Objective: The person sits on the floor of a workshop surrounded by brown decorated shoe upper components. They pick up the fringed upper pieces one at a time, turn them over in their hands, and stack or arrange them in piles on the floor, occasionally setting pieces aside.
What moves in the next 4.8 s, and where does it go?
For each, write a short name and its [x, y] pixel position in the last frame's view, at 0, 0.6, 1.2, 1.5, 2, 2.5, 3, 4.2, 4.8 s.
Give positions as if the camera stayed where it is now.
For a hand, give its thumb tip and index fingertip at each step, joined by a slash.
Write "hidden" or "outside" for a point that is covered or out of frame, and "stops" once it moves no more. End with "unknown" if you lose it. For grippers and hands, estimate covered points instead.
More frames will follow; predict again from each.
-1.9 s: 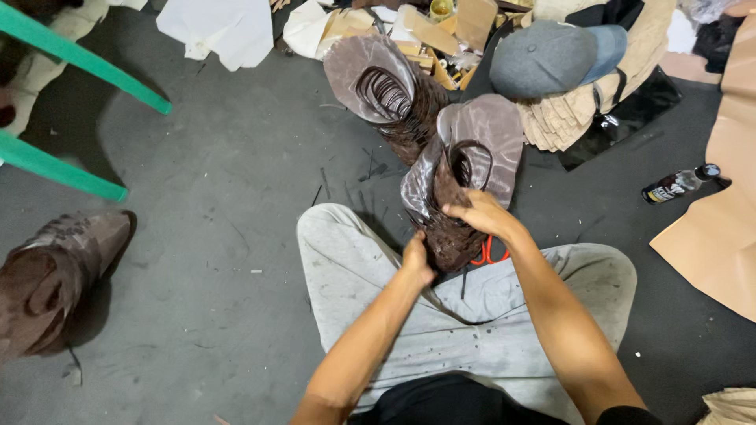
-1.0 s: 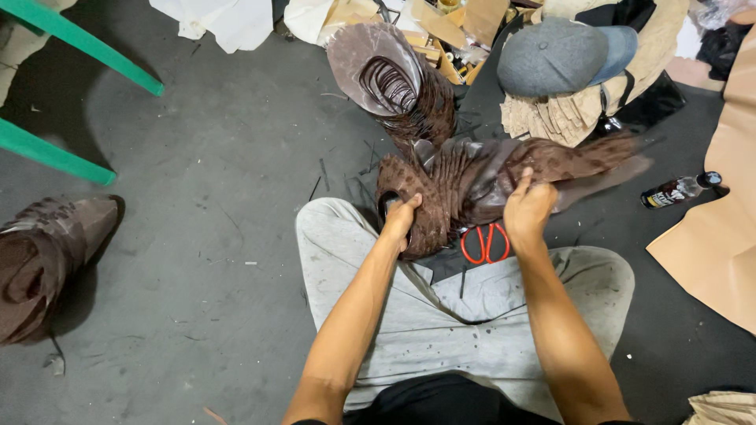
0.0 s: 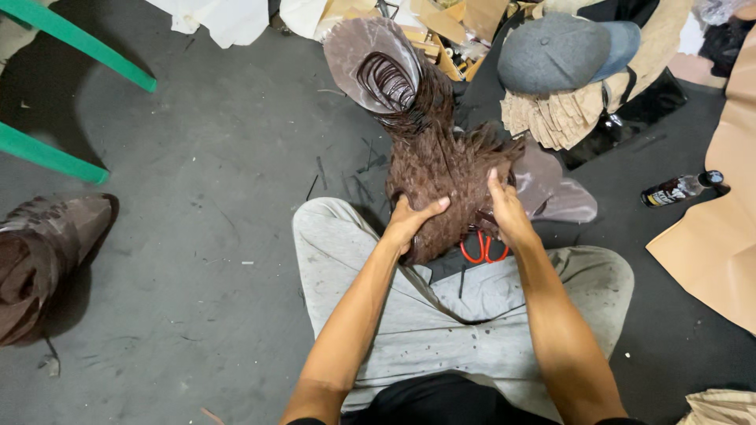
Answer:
stack of brown patterned shoe uppers: [455, 191] [435, 190] [420, 183] [433, 185] [451, 200] [444, 194] [455, 195] [474, 172] [467, 177]
left hand: [443, 202]/[425, 190] [424, 194]/[426, 185] [406, 185]/[412, 178] [422, 192]/[426, 179] [451, 214]/[451, 200] [438, 204]/[432, 199] [440, 209]/[417, 204] [427, 190]/[425, 204] [507, 223]/[488, 186]
right hand: [497, 173]/[492, 185] [544, 144]/[539, 138] [679, 148]/[698, 141] [573, 138]/[637, 108] [514, 162]/[479, 169] [494, 188]/[476, 191] [470, 218]/[466, 202] [488, 205]/[494, 182] [491, 207]/[486, 186]

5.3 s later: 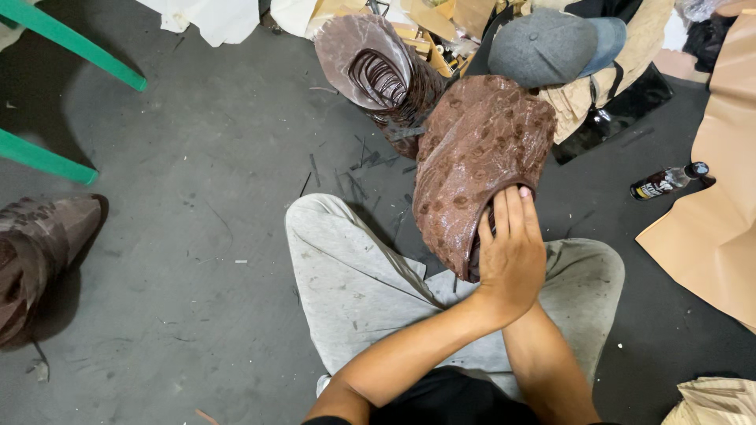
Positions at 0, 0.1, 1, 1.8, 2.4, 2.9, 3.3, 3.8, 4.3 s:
stack of brown patterned shoe uppers: [478, 165] [477, 165] [467, 170] [443, 164] [441, 159] [447, 148] [454, 146] [460, 148] [464, 147]
left hand: [529, 232]/[517, 188] [530, 232]/[517, 188] [445, 208]/[441, 189] [376, 179]/[417, 169] [374, 195]/[419, 188] [374, 179]/[423, 164] [380, 177]/[429, 167] [382, 183]/[430, 177] [388, 176]/[429, 171]
right hand: [490, 236]/[511, 200] [488, 239]/[513, 203] [498, 178]/[484, 168] [677, 154]/[673, 127] [750, 169]/[742, 133] [421, 164]/[437, 182] [416, 167]/[426, 157] [427, 192]/[441, 198] [404, 173]/[411, 180]

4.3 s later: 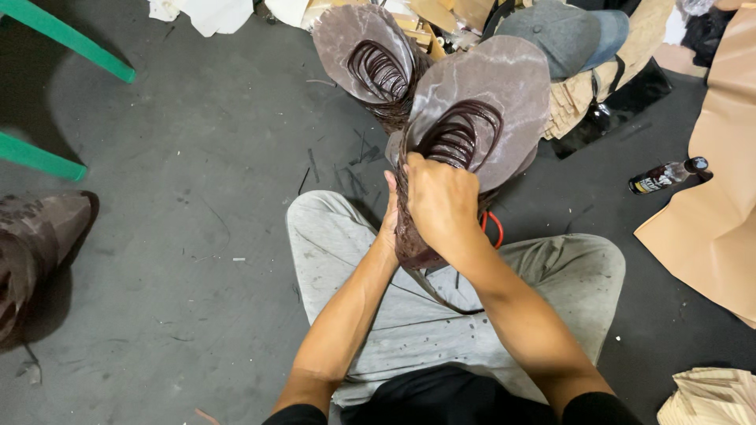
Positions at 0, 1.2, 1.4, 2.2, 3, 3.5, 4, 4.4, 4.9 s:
stack of brown patterned shoe uppers: [467, 142] [444, 157] [441, 157] [449, 174] [445, 177] [450, 173] [451, 157] [392, 166] [366, 144]
brown patterned shoe upper: hidden hidden hidden hidden hidden hidden hidden [520, 151] [493, 173]
left hand: [388, 171]/[429, 166] [418, 183]/[425, 164] [424, 187]/[425, 167] [445, 205]/[438, 178] [447, 211]/[443, 183] [425, 193]/[425, 175] [428, 194]/[427, 167] [387, 171]/[389, 152] [357, 164]/[353, 133]
right hand: [406, 169]/[413, 175] [495, 175]/[484, 166] [495, 177]/[486, 165] [492, 191]/[481, 174] [486, 189]/[479, 168] [517, 181]/[517, 160] [510, 182]/[509, 160] [557, 182]/[568, 153] [524, 210]/[522, 202]

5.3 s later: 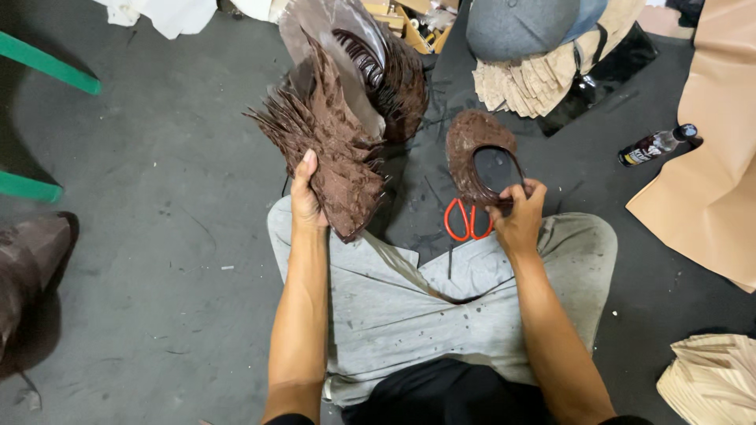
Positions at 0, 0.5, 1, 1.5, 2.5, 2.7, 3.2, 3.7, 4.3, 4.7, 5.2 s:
stack of brown patterned shoe uppers: [328, 142] [330, 138] [331, 143] [333, 138] [333, 144] [328, 142] [303, 140] [239, 150] [353, 171] [310, 166] [303, 170]
brown patterned shoe upper: [482, 156] [482, 156] [482, 156] [479, 161] [501, 153] [450, 143] [414, 183] stops
brown patterned shoe upper: hidden [551, 119] [483, 157] [482, 155] [485, 163] [485, 163] [520, 158] [339, 114] [258, 147] stops
brown patterned shoe upper: hidden hidden hidden hidden hidden hidden hidden hidden [428, 102] [487, 111] [430, 176]
left hand: [311, 156]/[325, 133] [311, 156]/[326, 132] [310, 155]/[323, 133] [313, 155]/[325, 133] [299, 158]/[317, 133] [299, 160]/[317, 133] [262, 165]/[283, 135] [196, 204]/[222, 156] [355, 194]/[357, 159] [278, 174]/[297, 146] [262, 182]/[283, 157]
right hand: [488, 206]/[505, 190] [582, 168]/[592, 162] [497, 210]/[503, 192] [497, 203]/[502, 193] [530, 176]/[538, 166] [460, 203]/[455, 186] [553, 178]/[562, 169] [386, 157]/[379, 140] [431, 131]/[428, 112] [523, 183]/[527, 158] [443, 218]/[452, 208]

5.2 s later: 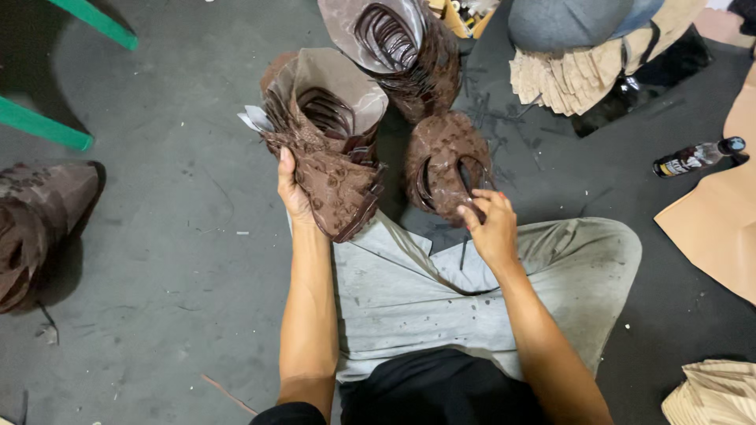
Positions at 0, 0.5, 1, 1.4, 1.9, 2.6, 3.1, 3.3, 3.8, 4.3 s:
stack of brown patterned shoe uppers: [325, 144] [366, 129] [364, 85] [356, 83] [417, 100] [375, 93] [363, 91] [357, 97] [340, 96] [338, 90]
brown patterned shoe upper: [451, 165] [458, 160] [478, 88] [461, 107] [465, 112] [472, 123] hidden hidden hidden hidden
brown patterned shoe upper: hidden hidden hidden hidden hidden [552, 56] [468, 117] [463, 119] stops
left hand: [283, 152]/[306, 129] [342, 147]/[358, 123] [354, 87]/[370, 71] [338, 83]/[349, 67] [404, 114]/[412, 102] [343, 81]/[377, 77] [374, 99]/[368, 101] [365, 104]/[359, 108] [349, 115]/[349, 100] [346, 114]/[343, 96]
right hand: [460, 209]/[470, 200] [432, 222]/[445, 192] [476, 163]/[479, 149] [444, 168]/[460, 133] [484, 93]/[459, 92] [594, 82]/[600, 41] [475, 164]/[517, 145] [452, 186]/[467, 160] [449, 167]/[467, 159] [463, 154]/[486, 145]

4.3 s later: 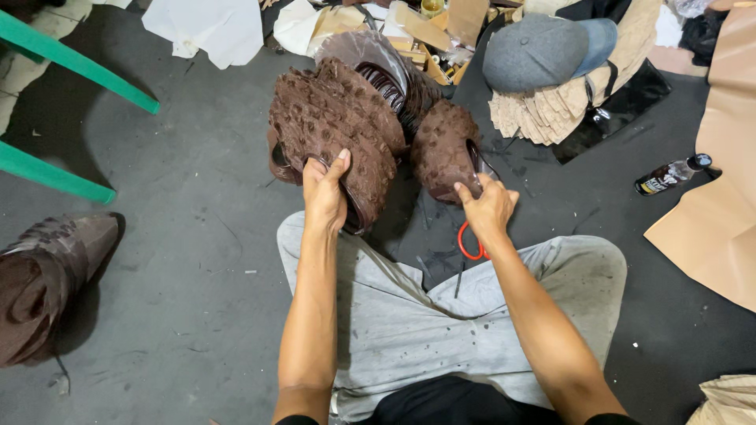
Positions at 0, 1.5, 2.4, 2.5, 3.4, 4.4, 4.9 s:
stack of brown patterned shoe uppers: [337, 136] [372, 142] [416, 154] [422, 153] [406, 141] [346, 155] [334, 163]
brown patterned shoe upper: [449, 151] [456, 196] stops
small bunch of brown shoe uppers: hidden hidden hidden hidden hidden [517, 97] [440, 130]
left hand: [345, 155]/[341, 141] [366, 165]/[362, 147] [407, 178]/[408, 161] [414, 181]/[414, 166] [401, 172]/[398, 152] [371, 168]/[352, 158] [378, 164]/[421, 152]
right hand: [456, 186]/[477, 177] [450, 181]/[461, 165] [472, 153]/[453, 146] [469, 147]/[447, 137] [455, 124]/[437, 116] [547, 102]/[545, 80] [497, 136]/[483, 133]

